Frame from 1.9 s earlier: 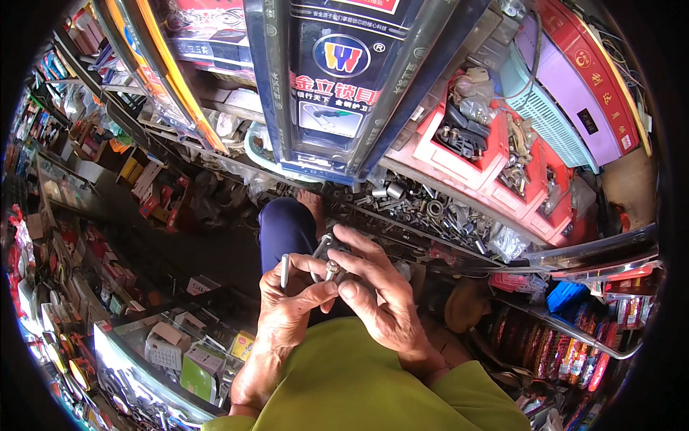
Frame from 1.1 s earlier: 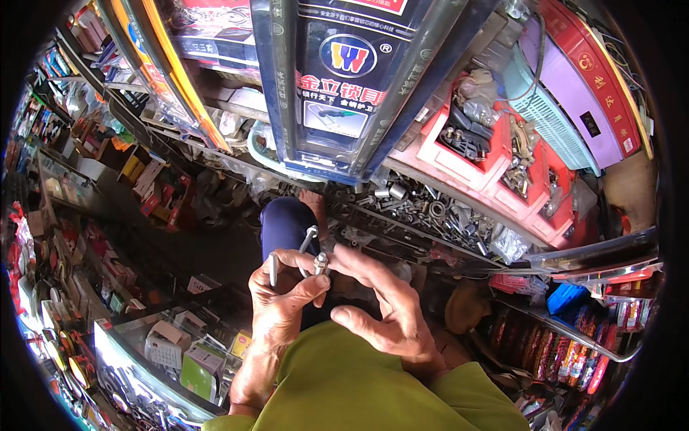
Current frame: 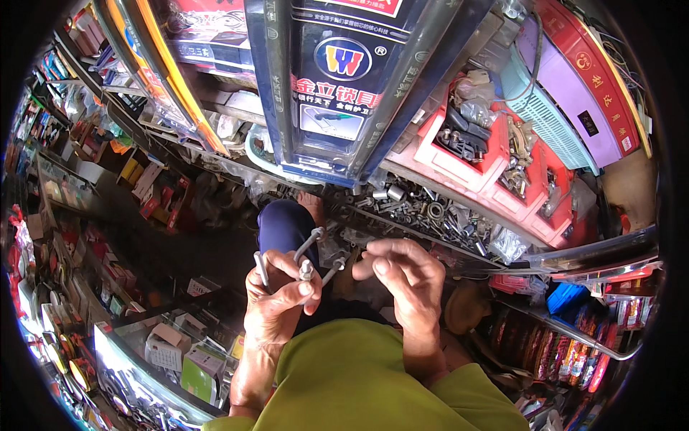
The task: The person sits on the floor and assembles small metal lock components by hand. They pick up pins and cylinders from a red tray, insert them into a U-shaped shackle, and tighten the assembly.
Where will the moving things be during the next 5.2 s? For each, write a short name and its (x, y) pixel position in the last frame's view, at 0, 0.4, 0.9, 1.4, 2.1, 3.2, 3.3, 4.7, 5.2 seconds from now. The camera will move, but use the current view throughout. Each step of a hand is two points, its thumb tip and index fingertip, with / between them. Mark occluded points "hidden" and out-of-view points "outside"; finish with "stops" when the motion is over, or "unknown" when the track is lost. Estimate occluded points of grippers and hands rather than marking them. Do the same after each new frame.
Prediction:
pair of steel U-bolts with nuts: (300, 267) (310, 271) (309, 268) (315, 275) (336, 287) (329, 279) (328, 279) (325, 287) (330, 291)
left hand: (311, 290)/(296, 279) (316, 284)/(304, 277) (314, 282)/(305, 278) (340, 292)/(330, 273) (346, 300)/(343, 282) (303, 259)/(324, 259) (303, 259)/(324, 257) (302, 260)/(319, 270) (313, 269)/(330, 276)
right hand: (378, 263)/(373, 245) (353, 270)/(340, 263) (336, 266)/(336, 245) (328, 279)/(343, 276) (525, 168)/(525, 161) (513, 152)/(511, 149) (515, 153)/(512, 150) (509, 165)/(511, 160) (463, 224)/(456, 213)

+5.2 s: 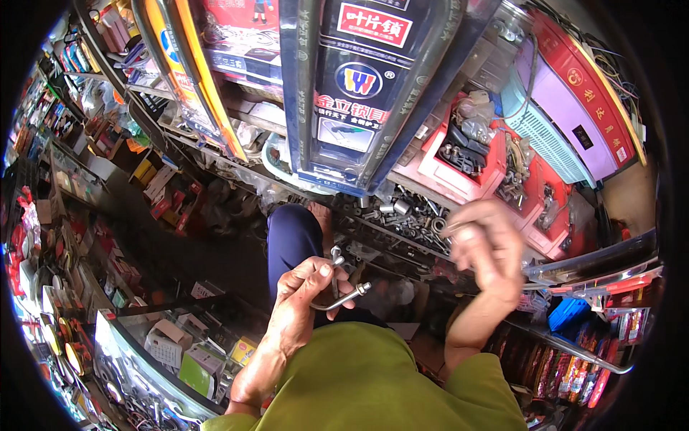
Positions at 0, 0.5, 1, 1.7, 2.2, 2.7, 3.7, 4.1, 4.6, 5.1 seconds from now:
pair of steel U-bolts with nuts: (338, 289) (342, 295) (339, 295) (336, 295) (337, 286) (341, 290) (341, 286) (329, 280) (321, 273) (321, 266)
small brass-coloured nut: (444, 232) (346, 269) (341, 267) (349, 267) (348, 272) (356, 280) (345, 271) (340, 268) (326, 260) (318, 253)
left hand: (324, 266)/(338, 275) (331, 274)/(343, 284) (329, 273)/(342, 284) (335, 282)/(346, 290) (344, 286)/(348, 290) (349, 296)/(352, 294) (347, 293)/(342, 290) (333, 280)/(330, 279) (320, 272)/(319, 273) (307, 269)/(314, 266)
right hand: (461, 228)/(455, 219) (352, 258)/(342, 262) (349, 274)/(337, 258) (353, 275)/(344, 259) (352, 278)/(347, 264) (356, 287)/(356, 276) (352, 265)/(360, 286) (391, 266)/(355, 287) (376, 256)/(350, 271) (349, 290)/(332, 247)

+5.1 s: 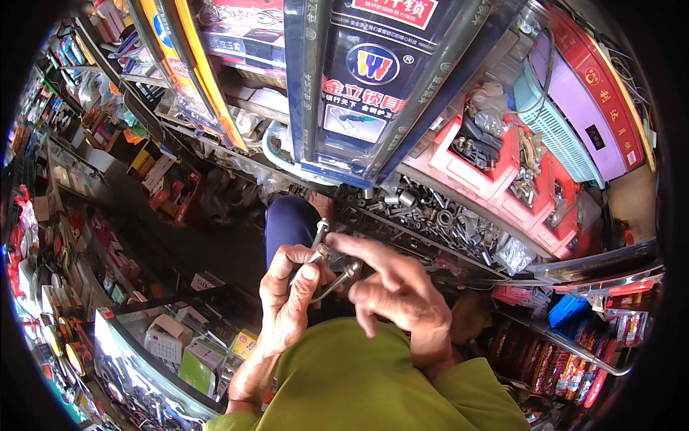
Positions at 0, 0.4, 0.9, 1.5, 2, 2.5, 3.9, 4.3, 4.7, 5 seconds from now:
pair of steel U-bolts with nuts: (326, 265) (304, 241) (303, 241) (303, 243) (299, 242) (290, 239) (288, 245) (282, 254) (301, 256) (320, 259)
small brass-coloured nut: (323, 251) (306, 247) (288, 245) (290, 243) (283, 243) (272, 237) (268, 234) (257, 234) (278, 236) (299, 247)
left hand: (311, 269)/(319, 265) (303, 266)/(307, 251) (293, 260)/(297, 257) (292, 257)/(298, 257) (290, 255)/(296, 253) (275, 248)/(287, 248) (266, 239)/(281, 245) (249, 245)/(264, 251) (272, 245)/(288, 256) (298, 254)/(308, 261)
right hand: (356, 292)/(337, 245) (319, 315)/(313, 243) (317, 359)/(291, 290) (308, 308)/(304, 242) (307, 334)/(287, 282) (317, 323)/(307, 279) (327, 294)/(323, 238) (356, 240)/(341, 231) (340, 256)/(333, 228) (344, 254)/(336, 236)

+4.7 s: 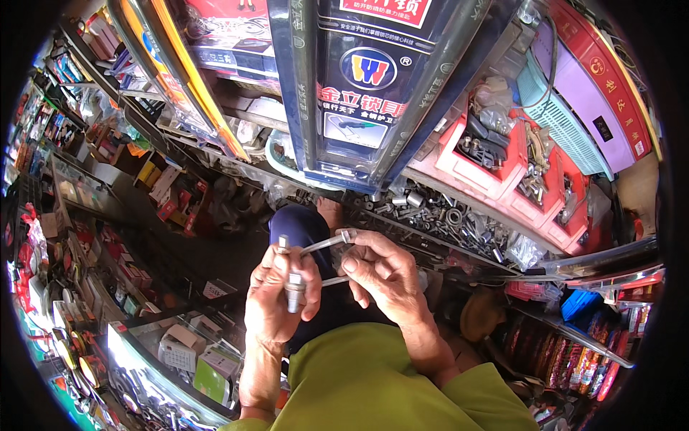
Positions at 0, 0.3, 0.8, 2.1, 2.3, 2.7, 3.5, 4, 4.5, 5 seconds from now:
pair of steel U-bolts with nuts: (308, 267) (327, 270) (312, 265) (315, 278) (315, 277) (319, 278) (325, 271) (317, 272) stops
small brass-coloured nut: (283, 249) (305, 259) (289, 253) (303, 244) (299, 244) (297, 244) (312, 238) (308, 246) hidden hidden
left hand: (278, 258)/(295, 269) (304, 266)/(315, 272) (285, 262)/(303, 262) (307, 262)/(314, 259) (302, 262)/(310, 256) (312, 271)/(313, 258) (316, 265)/(317, 258) (306, 264)/(320, 260) (310, 260)/(319, 258) (318, 267)/(329, 258)
right hand: (347, 265)/(339, 237) (351, 263)/(342, 245) (362, 246)/(349, 226) (333, 269)/(325, 243) (350, 252)/(338, 227) (349, 260)/(337, 240) (343, 271)/(337, 256) (348, 258)/(340, 248) stops

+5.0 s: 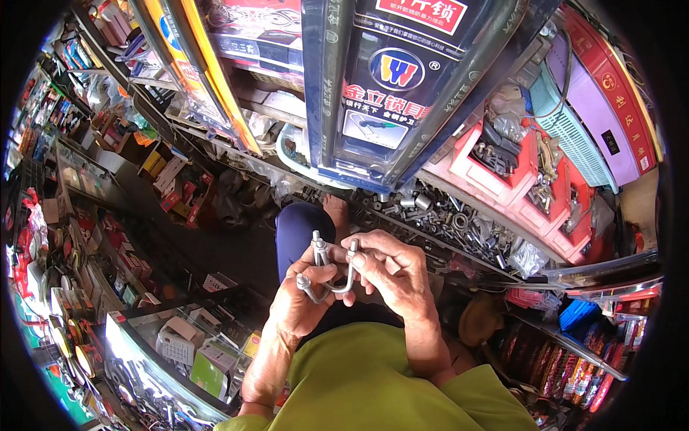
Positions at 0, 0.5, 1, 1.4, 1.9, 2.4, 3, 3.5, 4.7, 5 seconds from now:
pair of steel U-bolts with nuts: (326, 269) (323, 265) (336, 261) (337, 259) (338, 263) (337, 259) (348, 271) (350, 304) (370, 279) (376, 280)
left hand: (329, 264)/(340, 256) (314, 257)/(320, 248) (307, 249)/(320, 246) (294, 245)/(309, 248) (299, 241)/(327, 245) (320, 258)/(332, 244) (339, 267)/(344, 264) (347, 275)/(353, 281) (361, 270)/(365, 269) (366, 270)/(371, 268)
right hand: (357, 259)/(348, 246) (323, 287)/(325, 267) (353, 260)/(345, 245) (365, 264)/(358, 247) (363, 278)/(345, 260) (372, 273)/(379, 243) (361, 280)/(371, 262) (367, 284)/(368, 278) (395, 249)/(393, 267) (390, 262)/(392, 263)

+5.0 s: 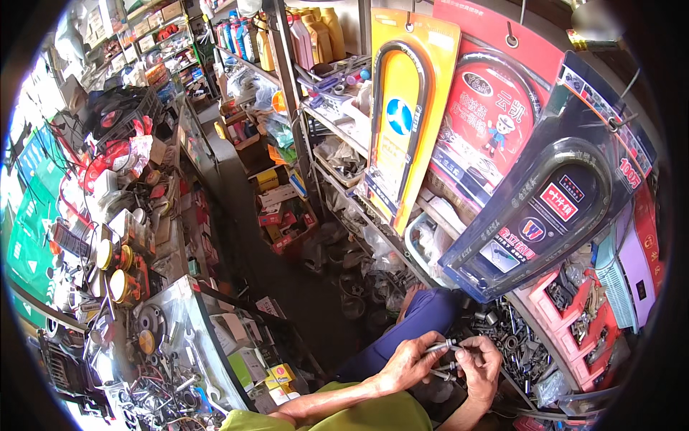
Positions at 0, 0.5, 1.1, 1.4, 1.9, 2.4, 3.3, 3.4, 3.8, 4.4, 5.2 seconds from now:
pair of steel U-bolts with nuts: (446, 358) (438, 355) (432, 356) (431, 358) (434, 362) (437, 356) stops
left hand: (444, 348)/(445, 348) (439, 346)/(440, 348) (435, 339)/(432, 346) (435, 343)/(432, 349) (439, 347)/(435, 353) (437, 342)/(433, 349) (427, 345)/(435, 356) stops
right hand: (463, 347)/(461, 349) (460, 348)/(454, 345) (447, 346)/(445, 346) (454, 346)/(445, 350) (455, 351)/(453, 354) (458, 349)/(450, 352) (449, 348)/(461, 333) (461, 347)/(466, 335) (455, 350)/(467, 332) (461, 350)/(474, 323) (461, 346)/(470, 325)

